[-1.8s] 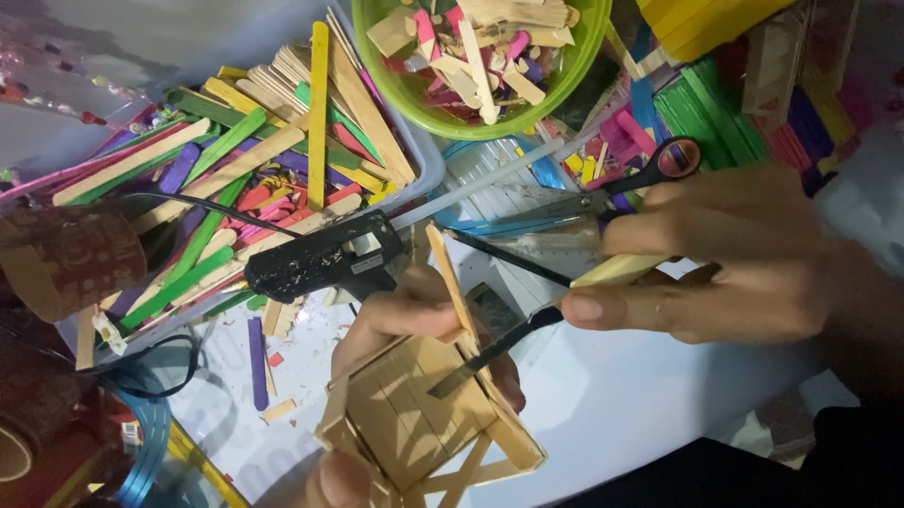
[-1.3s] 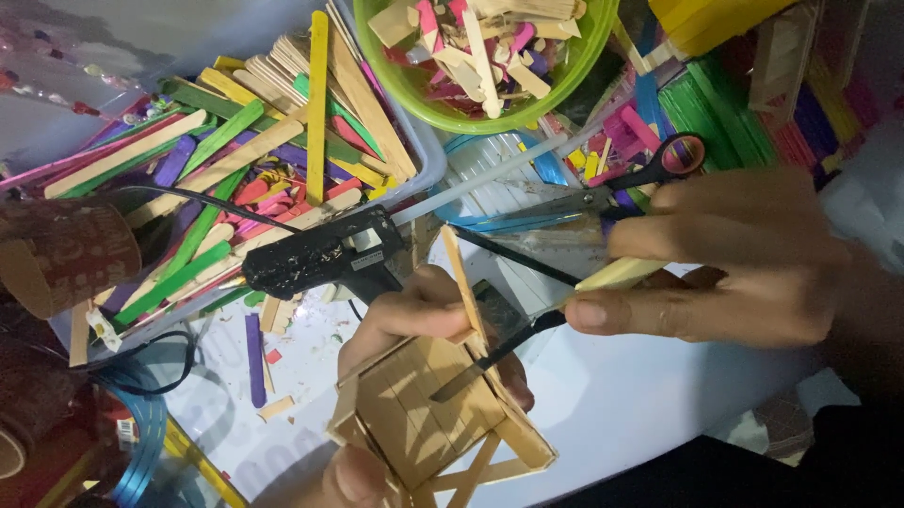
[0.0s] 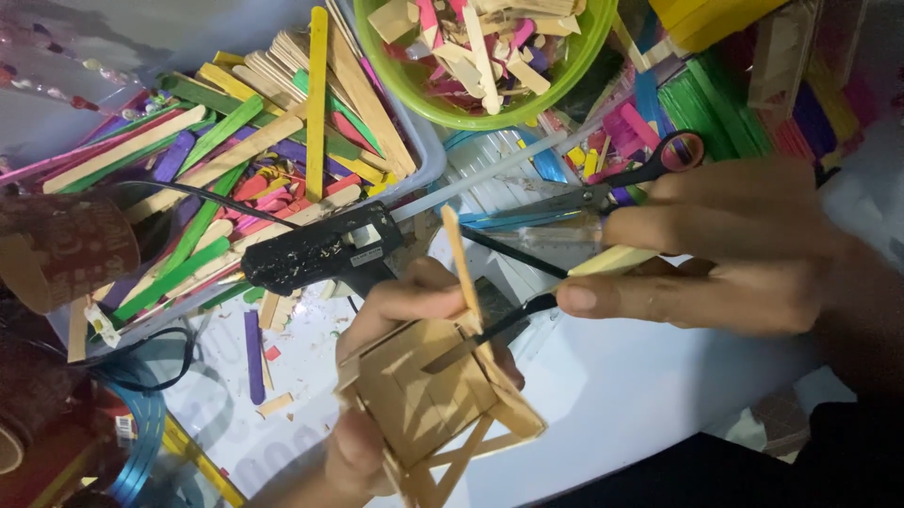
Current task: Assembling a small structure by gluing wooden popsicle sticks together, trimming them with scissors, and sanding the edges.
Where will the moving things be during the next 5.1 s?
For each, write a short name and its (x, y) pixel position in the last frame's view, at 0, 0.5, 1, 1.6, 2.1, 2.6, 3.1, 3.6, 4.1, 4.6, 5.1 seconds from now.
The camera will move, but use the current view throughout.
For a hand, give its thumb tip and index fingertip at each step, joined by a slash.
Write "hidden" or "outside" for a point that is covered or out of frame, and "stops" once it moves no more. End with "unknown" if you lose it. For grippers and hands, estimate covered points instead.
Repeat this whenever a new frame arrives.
popsicle stick structure: (435, 392) (422, 398) (413, 403) (441, 404) (429, 405) (438, 416) (438, 400) (430, 419) (453, 369) (514, 352) (497, 333)
blade with wooden handle: (545, 301) (553, 306) (556, 296) (556, 306) (558, 314) (561, 315) (539, 328) (563, 316) (599, 255) (700, 197) (714, 174)
left hand: (346, 423)/(458, 301) (316, 407)/(451, 297) (306, 422)/(443, 300) (355, 434)/(466, 328) (330, 440)/(460, 311) (355, 464)/(470, 327) (361, 453)/(473, 314) (341, 471)/(465, 324) (418, 443)/(449, 252) (535, 407)/(515, 279) (568, 377)/(503, 273)
right hand: (592, 283)/(557, 275) (599, 276)/(564, 277) (621, 261)/(575, 270) (607, 270)/(569, 280) (609, 289)/(571, 294) (617, 288)/(571, 294) (608, 282)/(550, 306) (621, 284)/(575, 295) (661, 251)/(620, 235) (578, 298)/(576, 240) (608, 198)/(582, 230)

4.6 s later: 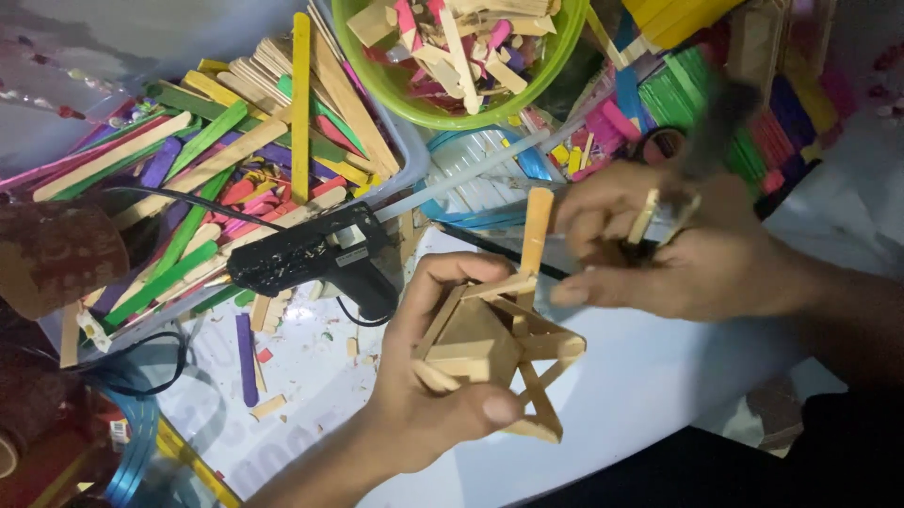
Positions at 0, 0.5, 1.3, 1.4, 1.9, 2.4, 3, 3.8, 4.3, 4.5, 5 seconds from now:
popsicle stick structure: (494, 346) (479, 328) (420, 380) (409, 374) (407, 381) (404, 387) (409, 366) (406, 387) (426, 364) (385, 425) (351, 434)
blade with wooden handle: (675, 190) (689, 168) (521, 239) (569, 182) (582, 185) (550, 397) (550, 436) (501, 393) (575, 324) (522, 366) (491, 376)
black sandpaper piece: (471, 303) (471, 303) (458, 295) (495, 266) (484, 277) (484, 277) (484, 277) (491, 272) (555, 228) (545, 234) (544, 233)
black and red scissors: (643, 152) (643, 152) (643, 152) (643, 152) (643, 152) (643, 152) (643, 152) (643, 152) (584, 177) (574, 189) (592, 164)
black pencil: (501, 253) (501, 253) (501, 253) (501, 253) (501, 253) (501, 253) (501, 253) (501, 253) (537, 176) (524, 198) (547, 180)
small flat wooden panel: hidden hidden (466, 366) (466, 366) (466, 366) (466, 366) (466, 366) (466, 366) (466, 366) (466, 366) (470, 334)
clear triangular ruler: hidden hidden (524, 331) (524, 331) (524, 331) hidden hidden hidden hidden hidden (427, 365)
left hand: (512, 399)/(497, 275) (548, 370)/(484, 270) (438, 438)/(427, 338) (434, 418)/(407, 321) (432, 442)/(389, 335) (422, 433)/(407, 327) (411, 406)/(390, 307) (390, 428)/(394, 335) (424, 399)/(418, 301) (369, 470)/(370, 373) (329, 472)/(334, 387)
right hand: (561, 293)/(557, 236) (587, 194)/(564, 226) (506, 286)/(487, 272) (536, 247)/(530, 225) (580, 219)/(596, 217) (564, 350)/(512, 381) (567, 343)/(498, 380) (549, 316)/(500, 350) (566, 298)/(539, 298) (550, 325)/(470, 330) (517, 357)/(454, 342)

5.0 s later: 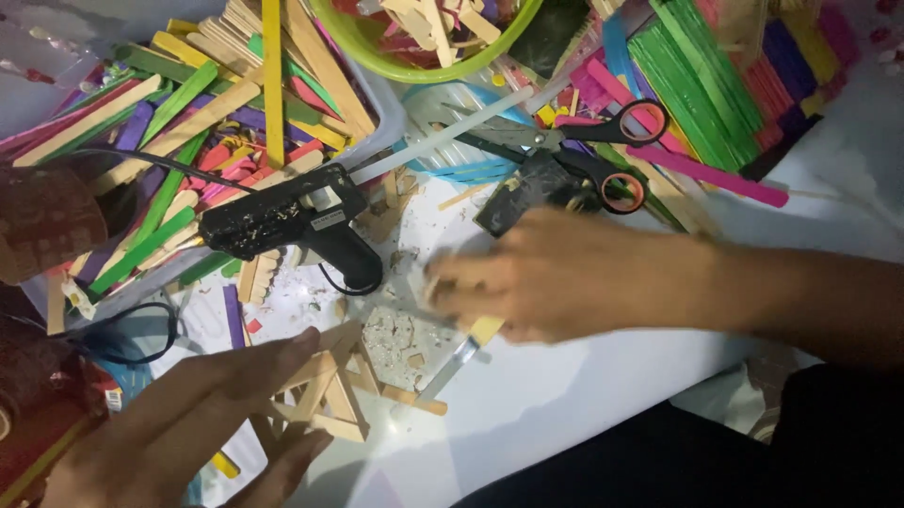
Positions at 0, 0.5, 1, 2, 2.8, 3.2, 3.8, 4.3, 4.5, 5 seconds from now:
popsicle stick structure: (325, 388) (449, 256) (452, 233) (449, 234) (458, 233) stops
blade with wooden handle: (476, 339) (550, 190) (607, 175) (547, 271) (540, 267) (542, 264) (526, 266) (525, 263) (521, 262) (523, 271)
black sandpaper piece: (528, 193) (557, 176) (563, 195) stops
small flat wooden panel: (445, 289) (486, 233) (486, 233) hidden hidden hidden hidden hidden hidden hidden
clear triangular ruler: (410, 327) (598, 225) stops
left hand: (306, 425)/(305, 341) (433, 277)/(443, 209) (437, 238)/(457, 207) (402, 245)/(452, 210) (406, 251)/(459, 206) (403, 250)/(458, 202) (412, 238)/(461, 200) (411, 241)/(463, 200) (423, 235)/(460, 212) (429, 254)/(468, 217)
right hand: (502, 320)/(438, 306) (543, 223)/(520, 158) (606, 131)/(726, 200) (609, 278)/(548, 251) (621, 285)/(531, 258) (596, 281)/(535, 253) (614, 246)/(526, 251) (611, 271)/(527, 250) (606, 266)/(526, 250) (608, 267)/(530, 263)

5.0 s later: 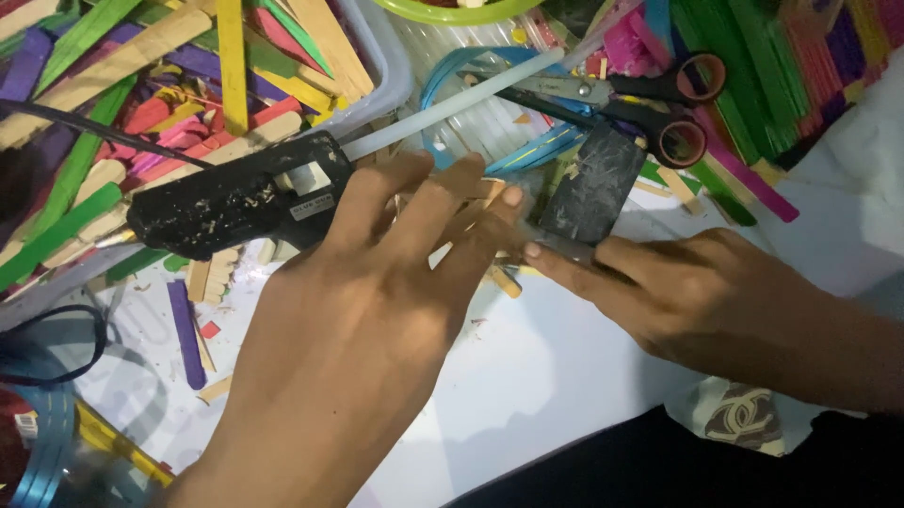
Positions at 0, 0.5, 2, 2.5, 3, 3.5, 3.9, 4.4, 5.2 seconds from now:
blade with wooden handle: (528, 268) (529, 269) (538, 266) (546, 273) (529, 267) (528, 270) (542, 271) (524, 269) (536, 267)
right hand: (623, 266)/(537, 260) (635, 254)/(537, 254) (634, 278)/(551, 251) (639, 296)/(553, 258) (618, 273)/(542, 252) (625, 285)/(540, 256) (647, 290)/(547, 262) (620, 280)/(529, 257) (638, 282)/(544, 257)

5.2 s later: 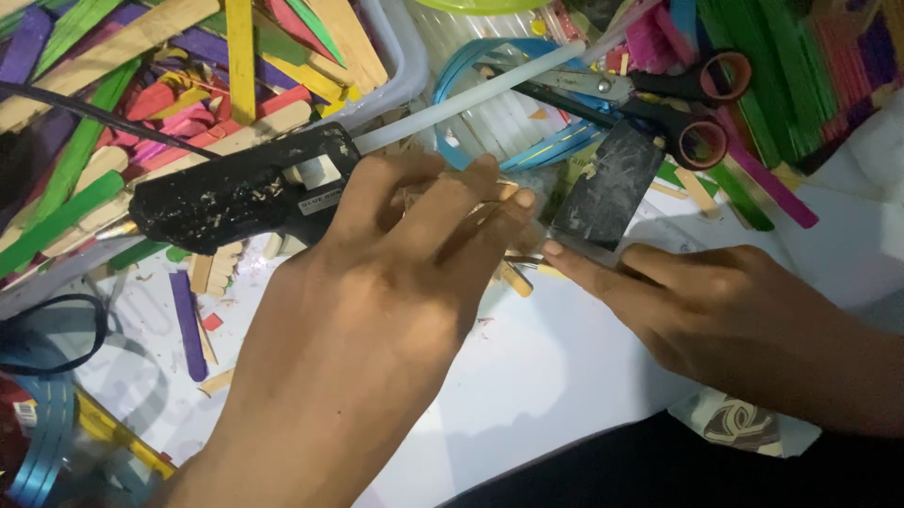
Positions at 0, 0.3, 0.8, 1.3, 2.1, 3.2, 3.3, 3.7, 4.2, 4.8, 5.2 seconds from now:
left hand: (438, 271)/(498, 224) (442, 268)/(496, 226) (449, 270)/(498, 231) (445, 277)/(507, 226) (440, 267)/(496, 222) (446, 261)/(507, 204) (445, 259)/(501, 204) (446, 260)/(502, 206) (425, 273)/(499, 216) (438, 262)/(501, 218) (441, 267)/(502, 210)
right hand: (649, 285)/(555, 256) (650, 294)/(563, 253) (635, 285)/(544, 259) (642, 287)/(551, 254) (628, 286)/(549, 253) (628, 286)/(545, 259) (635, 281)/(550, 254) (634, 285)/(555, 252) (650, 295)/(564, 251) (647, 281)/(552, 259) (635, 276)/(550, 251)

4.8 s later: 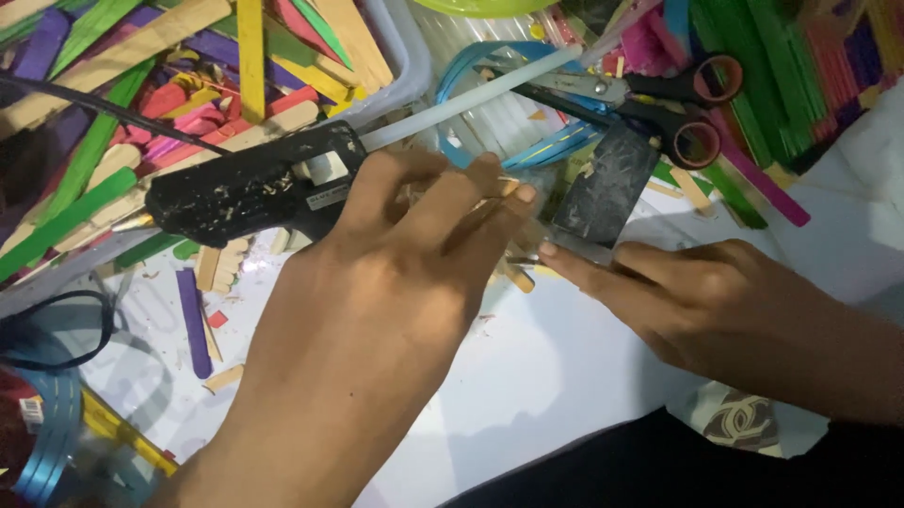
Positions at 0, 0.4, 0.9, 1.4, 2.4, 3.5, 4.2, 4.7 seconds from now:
blade with wooden handle: (542, 267) (540, 263) (554, 260) (566, 266) (542, 262) (557, 265) (548, 261) (587, 262)
left hand: (441, 259)/(502, 215) (443, 264)/(504, 208) (434, 260)/(505, 200) (448, 266)/(506, 194) (458, 252)/(512, 193) (444, 267)/(503, 197) (447, 255)/(504, 205) (444, 259)/(502, 199)
right hand: (644, 280)/(552, 258) (632, 275)/(549, 251) (655, 301)/(566, 251) (662, 303)/(576, 254) (639, 278)/(552, 252) (650, 302)/(566, 255) (656, 273)/(559, 245) (670, 299)/(588, 250)

